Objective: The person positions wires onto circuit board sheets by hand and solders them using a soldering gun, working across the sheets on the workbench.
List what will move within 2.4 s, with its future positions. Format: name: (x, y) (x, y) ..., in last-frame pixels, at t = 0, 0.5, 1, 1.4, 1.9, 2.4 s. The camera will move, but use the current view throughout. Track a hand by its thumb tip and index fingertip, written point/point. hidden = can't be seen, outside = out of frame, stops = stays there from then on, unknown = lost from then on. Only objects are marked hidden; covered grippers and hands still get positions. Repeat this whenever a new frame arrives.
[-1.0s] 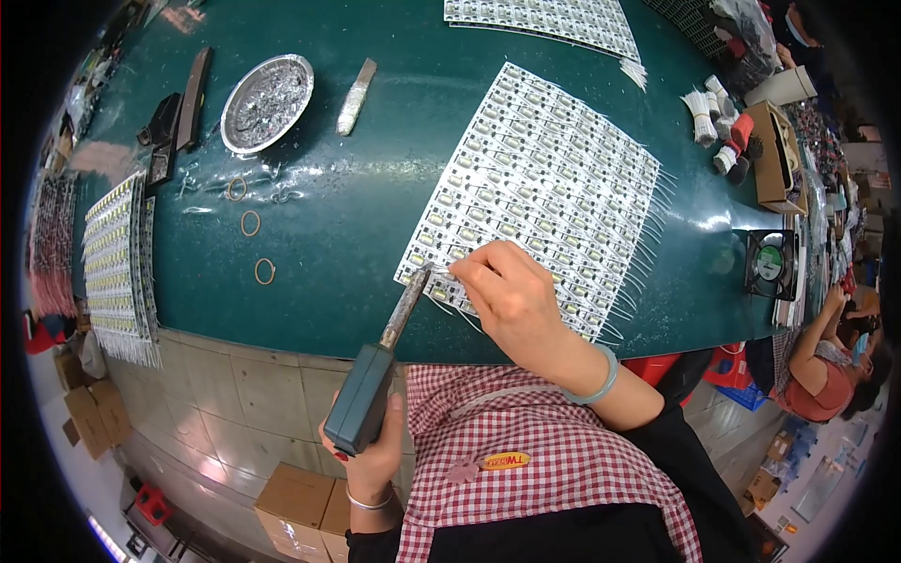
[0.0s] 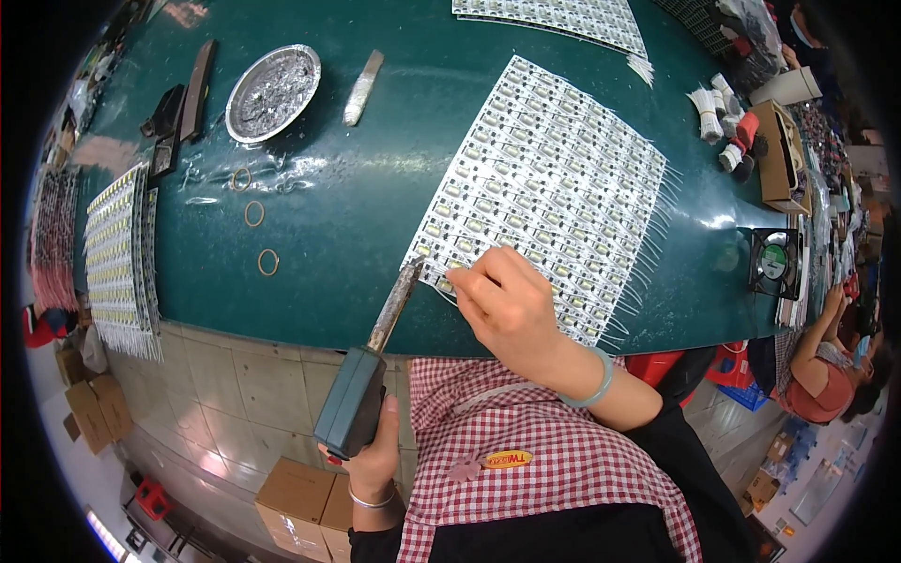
left hand: (384, 400)/(362, 380) (387, 397)/(373, 383) (383, 401)/(364, 385) (385, 402)/(362, 382) (382, 410)/(358, 389) (390, 408)/(372, 402)

